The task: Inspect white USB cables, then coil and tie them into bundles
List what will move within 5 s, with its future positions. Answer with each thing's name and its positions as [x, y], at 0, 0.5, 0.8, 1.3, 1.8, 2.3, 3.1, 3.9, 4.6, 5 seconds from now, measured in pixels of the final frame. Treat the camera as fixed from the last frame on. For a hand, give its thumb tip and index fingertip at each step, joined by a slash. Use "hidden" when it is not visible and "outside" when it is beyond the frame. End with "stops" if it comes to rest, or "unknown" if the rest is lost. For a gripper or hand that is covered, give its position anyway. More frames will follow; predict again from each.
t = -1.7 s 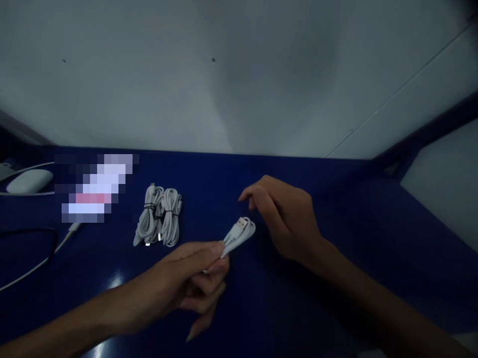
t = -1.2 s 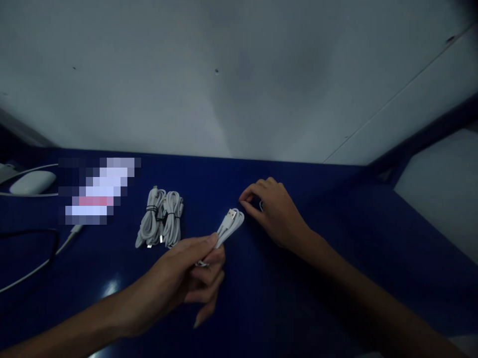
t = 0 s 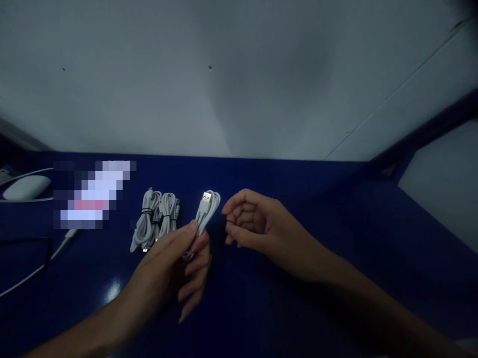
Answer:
coiled white USB cable: [201, 222] [201, 221] [197, 219] [189, 214] [193, 214] [193, 215] [215, 232] [221, 254] [220, 266] [215, 247]
black cable tie: [227, 221] [222, 238] [221, 241] [217, 237] [216, 240] [217, 238] [213, 230] [219, 233] [225, 241] [228, 239]
left hand: [200, 221]/[198, 261] [199, 221]/[203, 257] [200, 218]/[199, 251] [193, 213]/[193, 247] [193, 217]/[198, 250] [193, 219]/[199, 250] [219, 242]/[215, 275] [227, 261]/[229, 281] [228, 274]/[223, 230] [222, 261]/[227, 225]
right hand: [222, 232]/[222, 217] [218, 238]/[216, 238] [211, 253]/[210, 233] [213, 248]/[210, 235] [209, 255]/[208, 245] [211, 250]/[212, 246] [215, 242]/[230, 207] [208, 247]/[208, 239] [209, 253]/[222, 242] [212, 238]/[223, 235]

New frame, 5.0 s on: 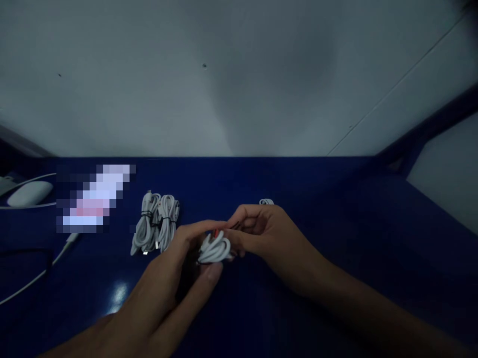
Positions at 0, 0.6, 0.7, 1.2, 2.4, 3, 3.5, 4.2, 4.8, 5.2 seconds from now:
coiled white USB cable: [214, 250] [202, 229] [201, 230] [206, 228] [205, 233] [211, 237] [212, 236] [211, 243] [211, 252] [211, 269]
black cable tie: [226, 241] [214, 231] [213, 232] [216, 232] hidden hidden hidden hidden hidden [213, 261]
left hand: [221, 265]/[226, 227] [211, 226]/[222, 235] [214, 229]/[221, 234] [214, 239]/[221, 224] [204, 238]/[216, 223] [209, 244]/[220, 228] [209, 244]/[219, 227] [219, 247]/[222, 235] [219, 243]/[221, 226] [217, 244]/[217, 221]
right hand: [209, 240]/[222, 237] [212, 231]/[226, 237] [212, 230]/[225, 239] [214, 238]/[215, 238] [213, 238]/[217, 244] [219, 241]/[226, 268] [222, 237]/[222, 271] [219, 249]/[241, 274] [218, 260]/[241, 279] [227, 265]/[240, 287]

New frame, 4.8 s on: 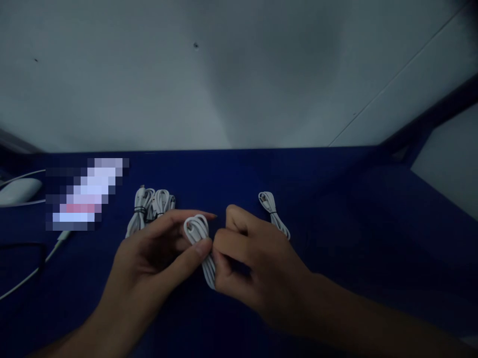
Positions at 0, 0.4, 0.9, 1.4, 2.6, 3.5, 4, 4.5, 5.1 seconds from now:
coiled white USB cable: [204, 250] [205, 267] [215, 266] [204, 244] [204, 251] [215, 251] [217, 252] [209, 251] [208, 241]
black cable tie: hidden [207, 258] hidden hidden hidden [213, 242] [214, 236] [213, 232] [210, 245]
left hand: [213, 239]/[214, 221] [211, 241]/[211, 215] [197, 258]/[227, 242] [210, 255]/[210, 227] [201, 253]/[216, 243] [208, 235]/[207, 198] [211, 248]/[215, 232] [207, 245]/[212, 236] [207, 237]/[213, 242]
right hand: [213, 258]/[236, 278] [222, 262]/[236, 286] [221, 259]/[247, 273] [211, 259]/[232, 277] [217, 248]/[246, 271] [219, 247]/[249, 266] [217, 236]/[244, 266] [212, 246]/[250, 263] [217, 251]/[252, 277]

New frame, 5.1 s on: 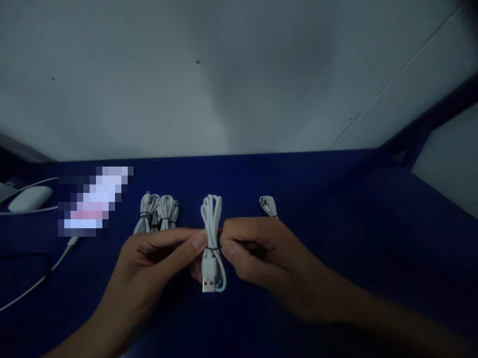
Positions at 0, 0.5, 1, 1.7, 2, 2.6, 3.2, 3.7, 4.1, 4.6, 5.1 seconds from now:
coiled white USB cable: [212, 245] [214, 248] [219, 253] [207, 229] [207, 229] [207, 233] [204, 227] [205, 232] [204, 235] [207, 228] [215, 244]
black cable tie: [214, 249] [215, 245] [213, 237] [211, 228] [210, 227] [212, 231] [216, 225] [209, 234] [208, 237] [211, 227] [216, 244]
left hand: [211, 242]/[217, 246] [207, 233]/[209, 204] [214, 250]/[225, 229] [207, 227]/[217, 221] [205, 224]/[217, 219] [208, 232]/[215, 230] [207, 230]/[210, 223] [215, 244]/[200, 235] [216, 248]/[202, 238] [207, 233]/[209, 222] [213, 252]/[229, 236]
right hand: [221, 255]/[254, 279] [219, 250]/[247, 271] [219, 231]/[233, 270] [225, 224]/[223, 241] [223, 221]/[224, 234] [228, 225]/[230, 237] [229, 223]/[232, 251] [220, 248]/[220, 267] [221, 247]/[222, 266] [228, 229]/[226, 237] [222, 247]/[225, 260]

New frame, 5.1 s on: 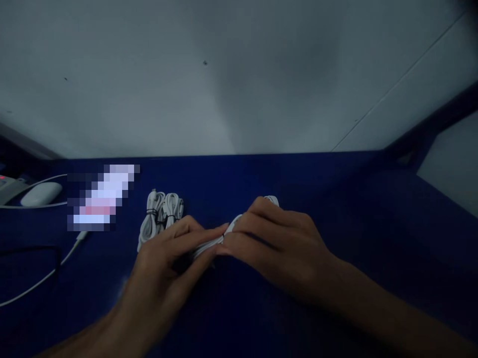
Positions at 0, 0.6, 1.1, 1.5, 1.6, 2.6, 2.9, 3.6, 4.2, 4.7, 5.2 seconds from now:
coiled white USB cable: [221, 239] [225, 261] [260, 298] [256, 298] [245, 282] [226, 267] [228, 250] [236, 280] [235, 278] [242, 286] [243, 279]
black cable tie: [223, 239] hidden hidden hidden hidden hidden [226, 250] [236, 281] [235, 278] [237, 288] [228, 262]
left hand: [219, 246]/[235, 231] [225, 261]/[235, 231] unknown
right hand: [229, 241]/[231, 254] [225, 262]/[233, 263] [241, 316]/[242, 287] [228, 304]/[273, 346] [225, 283]/[259, 320] [222, 269]/[250, 297] [225, 270]/[240, 283] [239, 292]/[281, 300] [237, 290]/[276, 297] [241, 283]/[293, 302] [235, 265]/[279, 307]

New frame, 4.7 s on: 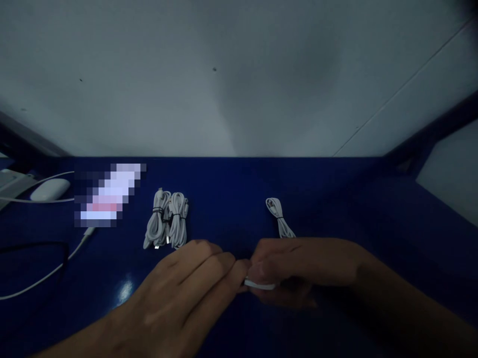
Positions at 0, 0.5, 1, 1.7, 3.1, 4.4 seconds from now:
coiled white USB cable: [248, 281] [249, 274] [226, 241] [229, 228] [262, 206] [301, 220]
black cable tie: [243, 282] [234, 259] [227, 241] [228, 226] [257, 199] [298, 215]
left hand: [220, 286]/[253, 278] [221, 281]/[244, 269] [221, 247]/[233, 236] [225, 232]/[236, 239] [230, 237]/[267, 262] [246, 263]/[267, 269]
right hand: [248, 278]/[296, 297] [241, 262]/[283, 302] [231, 228]/[254, 255] [236, 210]/[244, 230] [255, 192]/[243, 200] [286, 209]/[288, 204]

